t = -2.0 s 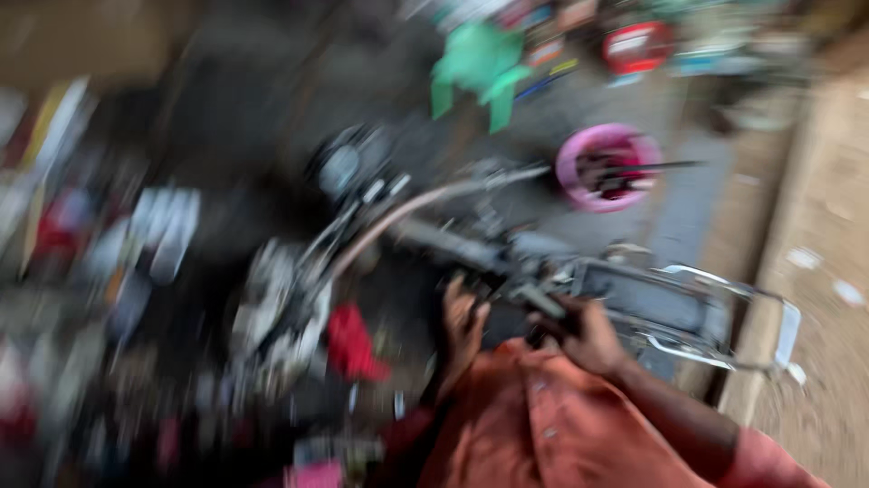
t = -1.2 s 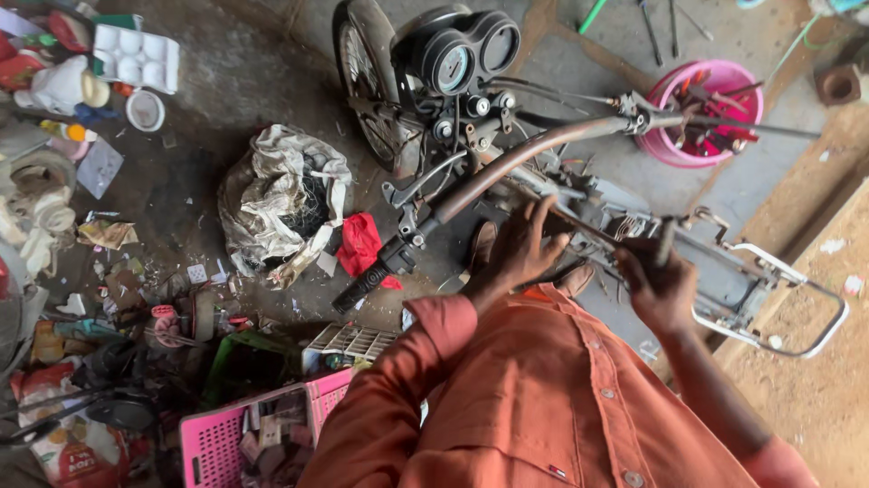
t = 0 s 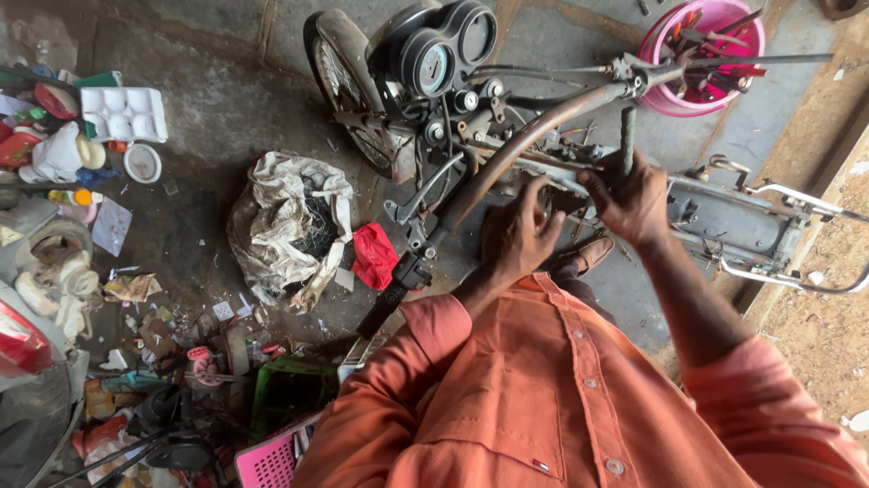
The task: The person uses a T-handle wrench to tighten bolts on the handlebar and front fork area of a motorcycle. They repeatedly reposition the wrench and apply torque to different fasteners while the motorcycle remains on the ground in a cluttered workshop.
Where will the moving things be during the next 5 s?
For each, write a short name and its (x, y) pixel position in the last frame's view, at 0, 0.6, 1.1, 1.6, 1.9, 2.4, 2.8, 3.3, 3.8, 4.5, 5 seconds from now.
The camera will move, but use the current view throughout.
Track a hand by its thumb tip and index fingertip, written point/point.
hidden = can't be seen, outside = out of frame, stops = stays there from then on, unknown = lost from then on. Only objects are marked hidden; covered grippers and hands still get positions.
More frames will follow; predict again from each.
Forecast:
T-handle wrench: (597, 168) (611, 169) (591, 187) (613, 193) (624, 186) (612, 172) (617, 175) (608, 195) (607, 201) (587, 206) (583, 203)
left hand: (563, 213)/(546, 176) (662, 169)/(626, 145) (603, 176)/(604, 141) (623, 168)/(610, 157) (615, 198)/(603, 195) (614, 201)/(607, 177) (617, 207)/(610, 203) (632, 218)/(609, 201) (624, 221)/(610, 207) (601, 205)/(602, 189) (575, 209)/(567, 194)
right hand: (583, 172)/(604, 168) (622, 172)/(610, 170) (646, 160)/(624, 184) (657, 175)/(633, 191) (662, 148)/(640, 169) (646, 140)/(649, 143) (645, 152)/(651, 154) (640, 168)/(648, 160) (638, 164)/(648, 158) (596, 212)/(617, 174) (576, 218)/(597, 202)

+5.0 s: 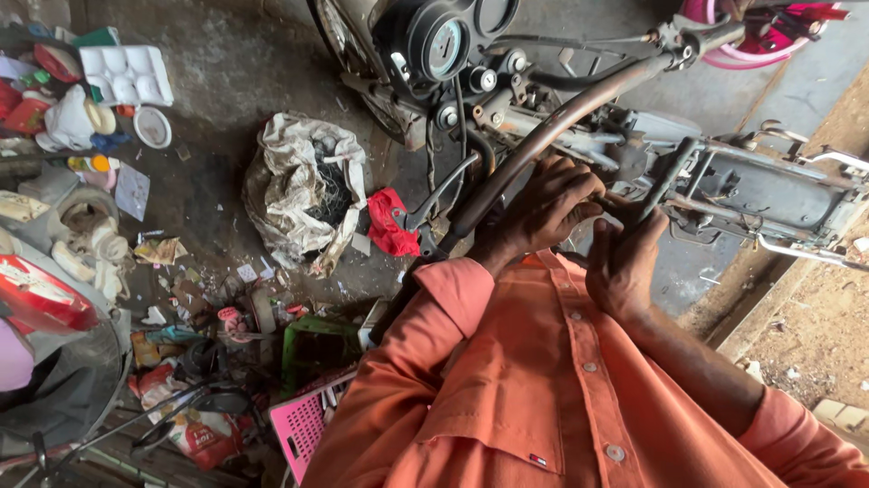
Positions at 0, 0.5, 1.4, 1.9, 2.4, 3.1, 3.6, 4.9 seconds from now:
T-handle wrench: (614, 205) (612, 205) (586, 227) (590, 218) (583, 215) (590, 224) (577, 219) (672, 246)
left hand: (604, 211)/(596, 193) (600, 210)/(594, 194) (582, 224)/(579, 207) (588, 211)/(585, 199) (579, 204)/(579, 201) (560, 205)/(583, 197) (546, 185)/(548, 127) (566, 211)/(536, 159)
right hand: (604, 220)/(630, 204) (599, 220)/(627, 200) (583, 214)/(603, 218) (574, 221)/(604, 212) (569, 225)/(601, 224) (593, 236)/(594, 207) (598, 248)/(587, 210) (693, 277)/(693, 261)

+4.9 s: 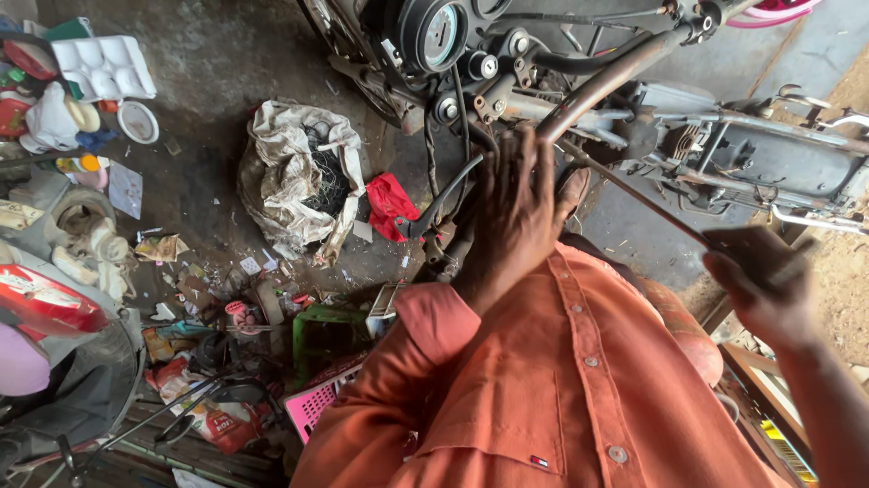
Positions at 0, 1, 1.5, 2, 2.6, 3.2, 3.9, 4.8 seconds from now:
T-handle wrench: (686, 228) (635, 141) (621, 133) (629, 140) (617, 135) (604, 146) (593, 145) (593, 142)
left hand: (573, 198)/(539, 144) (572, 136)/(587, 125) (574, 135)/(590, 132) (583, 134)/(597, 134) (567, 153)/(572, 158) (701, 60)/(704, 56) (654, 63)/(671, 110) (608, 159)/(619, 153)
right hand: (707, 261)/(708, 244) (652, 147)/(646, 146) (627, 133)/(623, 135) (640, 133)/(653, 147) (619, 141)/(627, 140) (625, 169)/(647, 150) (666, 183)/(664, 177) (746, 30)/(717, 61)

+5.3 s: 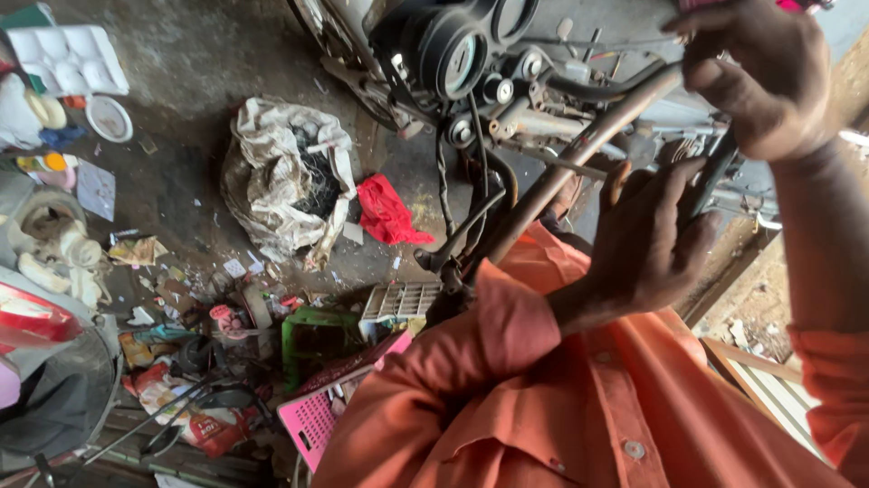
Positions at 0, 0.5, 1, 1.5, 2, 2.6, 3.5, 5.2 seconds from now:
T-handle wrench: (638, 186) (642, 182) (649, 169) (628, 174) (616, 147) (635, 159) (625, 153) (635, 152)
left hand: (713, 218)/(697, 167) (731, 210)/(683, 166) (728, 169)/(688, 133) (625, 161)/(621, 199) (669, 190)/(643, 101) (741, 212)/(715, 155) (718, 167)/(679, 146) (728, 185)/(690, 162)
right hand: (707, 63)/(683, 35) (553, 175)/(522, 122) (735, 174)/(698, 170) (787, 121)/(762, 118) outside/(677, 19) (730, 39)/(715, 37) (631, 105)/(627, 44) unknown

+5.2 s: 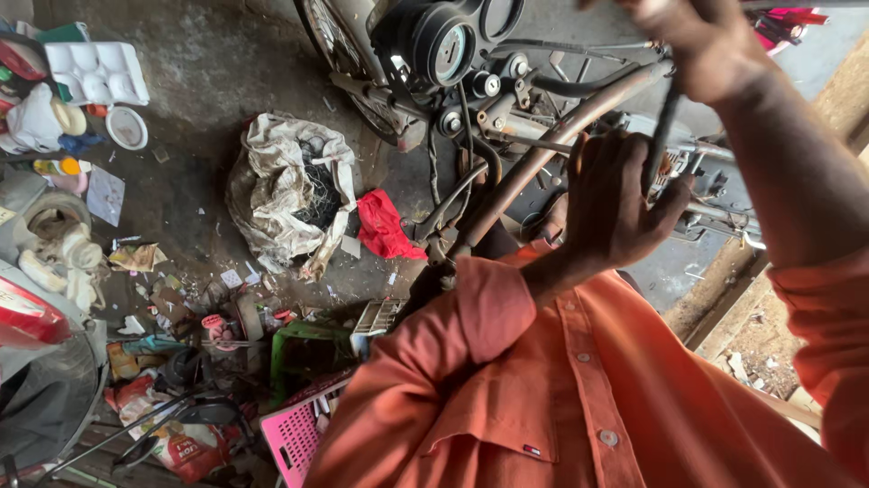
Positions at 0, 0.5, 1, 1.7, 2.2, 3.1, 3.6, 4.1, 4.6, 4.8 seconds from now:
T-handle wrench: (604, 156) (594, 170) (580, 146) (610, 146) (591, 158) (603, 146) (608, 131) (617, 134) (619, 136) (611, 152)
left hand: (689, 183)/(654, 163) (642, 202)/(629, 167) (643, 187)/(622, 164) (618, 168)/(617, 148) (620, 164)/(628, 137) (611, 144)/(620, 129) (612, 139)/(615, 125) (602, 146)/(615, 124) (598, 144)/(612, 130) (595, 147)/(613, 130)

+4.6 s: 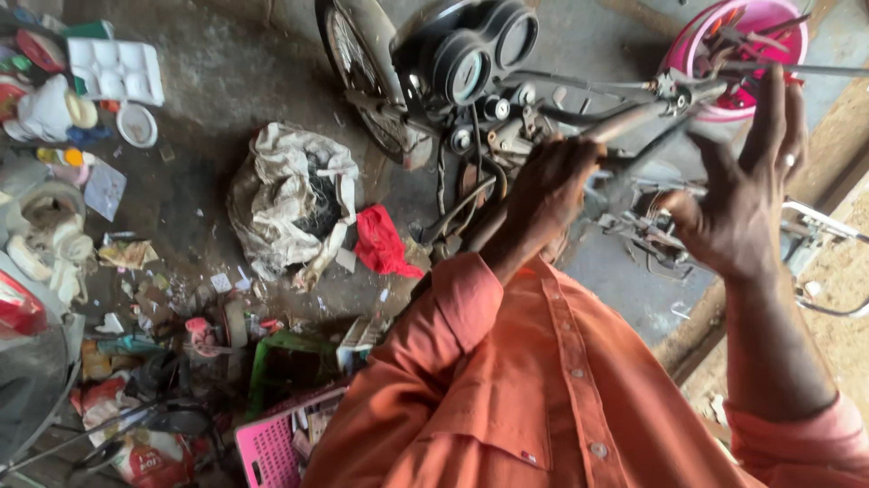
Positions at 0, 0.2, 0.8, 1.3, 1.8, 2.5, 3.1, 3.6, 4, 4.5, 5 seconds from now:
T-handle wrench: (604, 163) (596, 176) (599, 165) (412, 142) (307, 273) (340, 263) (379, 259) (403, 277) (427, 308) (583, 332) (632, 299)
small metal bolt: hidden hidden hidden hidden hidden hidden (578, 188) (648, 163) hidden hidden hidden
left hand: (585, 168)/(598, 156) (582, 171)/(598, 156) (577, 163)/(577, 151) (445, 150)/(433, 138) (329, 260)/(308, 257) (363, 252)/(341, 248) (397, 250)/(368, 245) (429, 264)/(398, 256) (456, 291)/(426, 278) (579, 329)/(582, 313) (647, 316)/(660, 307)
right hand: (645, 205)/(669, 135) (596, 248)/(597, 182) (605, 236)/(618, 217) (530, 194)/(535, 175) (486, 166)/(497, 159) (523, 165)/(520, 161) (588, 196)/(580, 186) (661, 165)/(650, 161) (599, 226)/(598, 229) (633, 273)/(623, 271) (699, 311)/(660, 299)

